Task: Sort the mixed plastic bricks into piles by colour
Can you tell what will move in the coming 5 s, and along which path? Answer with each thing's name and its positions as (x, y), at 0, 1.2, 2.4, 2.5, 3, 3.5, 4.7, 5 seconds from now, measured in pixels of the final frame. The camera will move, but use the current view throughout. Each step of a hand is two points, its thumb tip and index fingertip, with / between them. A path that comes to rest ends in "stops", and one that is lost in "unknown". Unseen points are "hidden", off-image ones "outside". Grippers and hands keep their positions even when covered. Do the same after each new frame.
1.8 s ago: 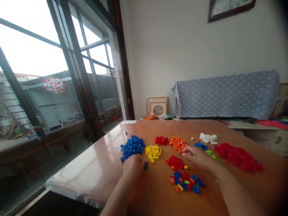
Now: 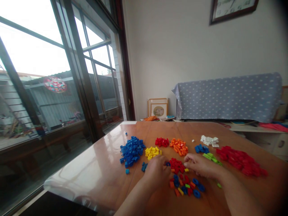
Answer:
blue brick: (176, 183) (176, 183) (156, 157) (145, 150) (136, 145) hidden hidden hidden
blue ring piece: (176, 178) (176, 178) (176, 178) (176, 178) (176, 178) (178, 175) (131, 146) hidden
left hand: (167, 168)/(170, 167) (174, 177)/(175, 177) (156, 159)/(159, 157) (146, 152)/(148, 150) (138, 145)/(139, 142) (178, 180)/(179, 176) (134, 148)/(134, 145) (126, 146)/(126, 144)

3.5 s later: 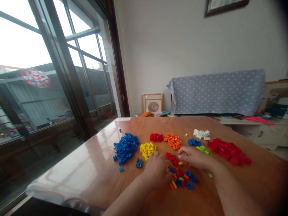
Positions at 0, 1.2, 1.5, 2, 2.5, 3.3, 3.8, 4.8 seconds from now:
blue ring piece: (172, 170) (125, 143) hidden hidden hidden hidden hidden hidden
rounded blue brick: (189, 174) (189, 174) (189, 174) (189, 174) hidden hidden (152, 141) hidden
left hand: (173, 174)/(173, 170) (128, 145)/(128, 142) (119, 144)/(120, 142) (158, 156)/(160, 156) (200, 189)/(193, 177) (200, 183)/(198, 175) (151, 145)/(151, 142) (169, 159)/(169, 156)
right hand: (179, 157)/(180, 158) (179, 157)/(180, 157) (179, 157)/(180, 158) (185, 158)/(186, 159) (184, 156)/(184, 157) (181, 152)/(181, 153) (181, 146)/(181, 148) (184, 144)/(185, 147)

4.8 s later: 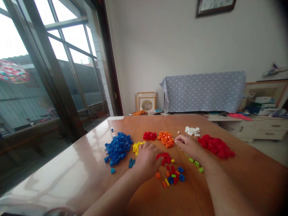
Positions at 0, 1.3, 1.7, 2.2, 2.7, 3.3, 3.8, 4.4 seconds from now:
blue ring piece: (181, 170) (129, 140) hidden hidden hidden hidden hidden hidden
left hand: (161, 157)/(162, 155) (130, 143)/(132, 139) (116, 139)/(116, 137) (141, 148)/(143, 146) (167, 168)/(166, 166) (135, 148)/(136, 148) (114, 145)/(116, 144) (165, 170)/(167, 169)
right hand: (176, 142)/(177, 145) (175, 141)/(175, 144) (174, 142)/(174, 144) (175, 144)/(175, 147) (174, 144)/(174, 147) (173, 144)/(174, 147) (174, 144)/(174, 147) (174, 150)/(177, 154)

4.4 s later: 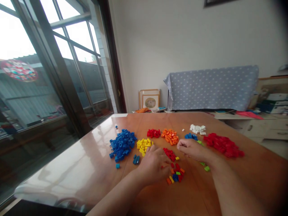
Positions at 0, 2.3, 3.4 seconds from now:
blue brick: (176, 178) (130, 134) hidden
left hand: (170, 168)/(171, 166) (136, 130)/(135, 127) (136, 127)/(135, 126)
right hand: (179, 148)/(182, 151) (179, 141)/(179, 145) (179, 159)/(177, 158)

